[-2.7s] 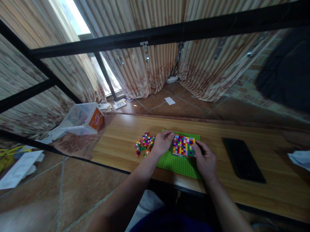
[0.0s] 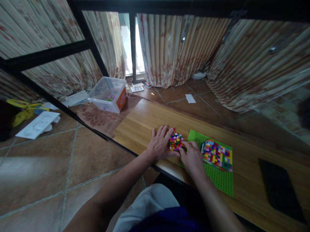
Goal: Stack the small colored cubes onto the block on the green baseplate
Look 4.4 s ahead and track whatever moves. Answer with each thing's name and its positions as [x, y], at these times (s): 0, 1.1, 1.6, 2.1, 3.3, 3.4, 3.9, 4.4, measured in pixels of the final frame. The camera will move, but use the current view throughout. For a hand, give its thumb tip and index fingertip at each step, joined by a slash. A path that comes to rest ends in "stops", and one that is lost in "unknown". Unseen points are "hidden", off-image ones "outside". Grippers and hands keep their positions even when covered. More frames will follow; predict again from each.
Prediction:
small purple cube: hidden hidden hidden hidden [221, 142] [217, 140] [213, 140] [212, 140]
left hand: [180, 156]/[173, 129] [179, 136]/[181, 134] [176, 132]/[178, 131] [174, 130]/[176, 129] stops
right hand: [181, 147]/[179, 143] [186, 143]/[181, 141] [181, 143]/[178, 140] [182, 138]/[179, 138] [224, 142]/[221, 142] [220, 141]/[217, 140] [215, 140]/[212, 139] [214, 141]/[211, 140]

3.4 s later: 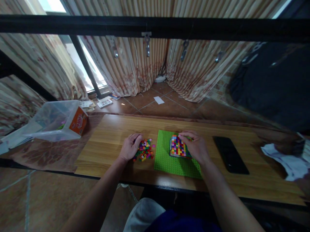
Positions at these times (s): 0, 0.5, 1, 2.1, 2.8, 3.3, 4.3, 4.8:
small pink cube: hidden hidden hidden [152, 148] [172, 145] [178, 137] stops
right hand: [180, 136]/[179, 136] [177, 136]/[176, 136] [177, 137]/[175, 136] [154, 148]/[152, 150] [175, 146]/[172, 144] [180, 137]/[179, 137] [177, 138]/[177, 137] [177, 140]/[177, 138]

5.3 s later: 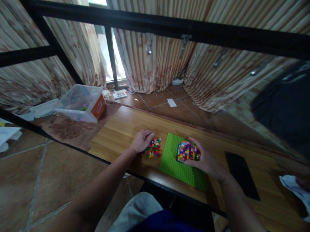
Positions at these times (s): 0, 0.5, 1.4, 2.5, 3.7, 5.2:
right hand: [185, 161]/[189, 139] [184, 162]/[188, 139] [160, 141]/[157, 141] [162, 140]/[159, 141] [192, 143]/[188, 136] [167, 149]/[162, 146]

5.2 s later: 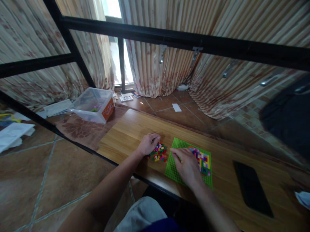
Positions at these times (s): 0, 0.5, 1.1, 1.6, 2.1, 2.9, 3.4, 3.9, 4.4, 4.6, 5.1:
small colored cube: hidden [162, 147] [188, 156] [197, 152] [194, 151] [194, 150] [194, 150] hidden hidden hidden hidden
small red cube: hidden hidden hidden hidden hidden hidden hidden hidden [164, 154] [165, 152] [197, 152]
right hand: [173, 154]/[169, 151] [163, 148]/[160, 149] [190, 159]/[187, 156] [200, 154]/[198, 153] [196, 151]/[194, 150] [193, 150]/[194, 148] [193, 150]/[193, 148] [174, 157]/[169, 157] [166, 156]/[161, 157] [168, 155]/[162, 153] [201, 154]/[197, 152]

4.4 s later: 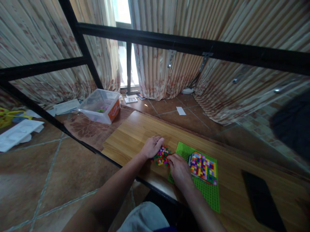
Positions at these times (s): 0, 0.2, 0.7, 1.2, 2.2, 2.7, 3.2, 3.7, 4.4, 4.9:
small red cube: [168, 159] [169, 157] [203, 158] [200, 157] [204, 154] [200, 154] [199, 154] hidden hidden hidden
small colored cube: hidden hidden hidden hidden hidden hidden hidden hidden [168, 164] [206, 161]
right hand: [169, 160]/[165, 161] [172, 160]/[166, 157] [207, 161]/[202, 159] [203, 158]/[200, 156] [205, 154]/[203, 152] [200, 154]/[199, 154] [201, 154]/[198, 154] [196, 159]/[193, 156] [171, 165]/[167, 166] [210, 161]/[204, 160]

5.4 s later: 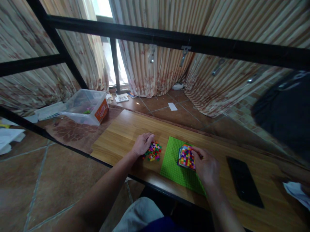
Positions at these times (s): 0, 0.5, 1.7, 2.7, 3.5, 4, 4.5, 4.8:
small orange cube: hidden hidden hidden [163, 152] [193, 147] [192, 148] [193, 147] hidden
left hand: [154, 135]/[155, 142] [154, 135]/[154, 143] [154, 136]/[154, 143] [148, 131]/[151, 131] [149, 131]/[151, 132] [149, 132]/[151, 132] stops
right hand: [194, 151]/[190, 149] [199, 147]/[196, 146] [191, 147]/[188, 144] [166, 154]/[160, 153] [195, 149]/[191, 147] [194, 149]/[191, 147] [194, 150]/[193, 146] [182, 155]/[178, 153]

